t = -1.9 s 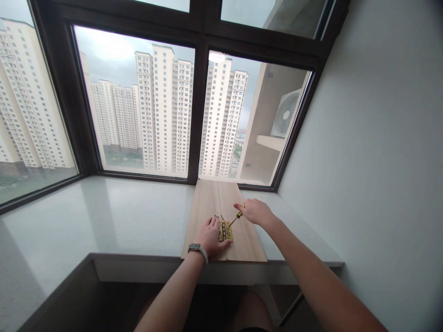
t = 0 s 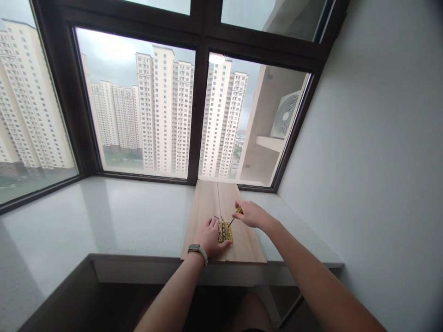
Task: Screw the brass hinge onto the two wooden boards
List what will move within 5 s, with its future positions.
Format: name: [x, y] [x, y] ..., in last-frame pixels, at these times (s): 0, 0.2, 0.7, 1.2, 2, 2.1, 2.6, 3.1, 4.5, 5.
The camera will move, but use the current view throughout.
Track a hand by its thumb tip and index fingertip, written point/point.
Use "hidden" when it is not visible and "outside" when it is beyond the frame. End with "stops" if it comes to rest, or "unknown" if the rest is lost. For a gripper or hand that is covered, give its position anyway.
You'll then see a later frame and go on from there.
right hand: [234, 215]/[237, 210] [234, 207]/[244, 211] [235, 213]/[242, 212] [234, 206]/[244, 212] [234, 217]/[236, 213] [233, 214]/[238, 209] [235, 207]/[244, 211] [232, 218]/[236, 211] [233, 205]/[245, 212] [234, 213]/[239, 211]

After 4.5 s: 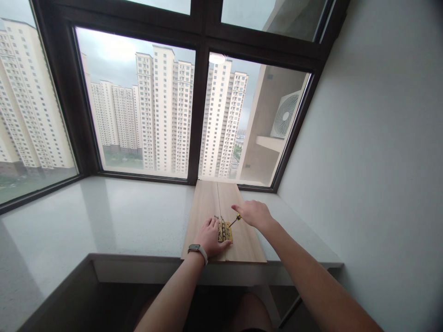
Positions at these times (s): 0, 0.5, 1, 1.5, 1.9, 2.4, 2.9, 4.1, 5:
right hand: [233, 205]/[245, 212] [234, 213]/[239, 211] [234, 213]/[240, 211] [234, 211]/[240, 212] [237, 217]/[236, 214] [236, 208]/[243, 211] [236, 216]/[234, 211] [232, 216]/[237, 211] [234, 218]/[233, 215]

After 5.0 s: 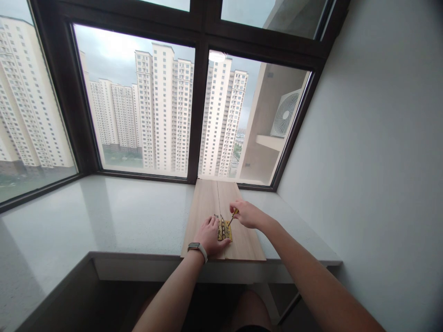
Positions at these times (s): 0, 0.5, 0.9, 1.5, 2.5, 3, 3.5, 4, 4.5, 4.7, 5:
right hand: [234, 217]/[233, 214] [233, 207]/[242, 211] [234, 215]/[235, 214] [233, 208]/[243, 210] [233, 207]/[243, 211] [234, 216]/[233, 214] [233, 210]/[240, 211] [236, 211]/[235, 210] [238, 203]/[244, 205] [236, 209]/[239, 209] [230, 215]/[233, 220]

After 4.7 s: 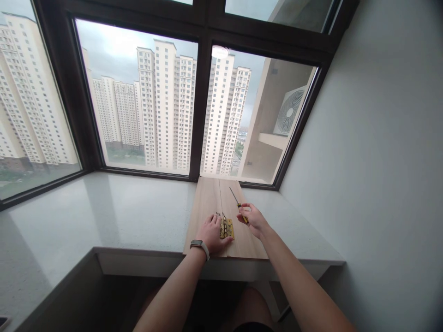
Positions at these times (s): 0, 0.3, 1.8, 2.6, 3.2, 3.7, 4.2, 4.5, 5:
yellow and black screwdriver: [239, 206] [238, 210] [226, 205] [235, 206] [231, 215] [224, 213] [223, 217] [223, 217] [229, 209]
left hand: [233, 239]/[223, 217] [232, 238]/[223, 218] [231, 237]/[221, 216] [232, 238]/[222, 216] [231, 238]/[222, 216] [232, 238]/[223, 216] [233, 239]/[225, 217] [233, 239]/[225, 219] [224, 213]/[226, 196]
right hand: [239, 208]/[242, 207] [233, 214]/[236, 218] [223, 209]/[226, 210] [240, 200]/[243, 196] [232, 211]/[232, 204] [219, 211]/[224, 210] [219, 211]/[224, 210] [220, 213]/[221, 213] [224, 210]/[227, 213]

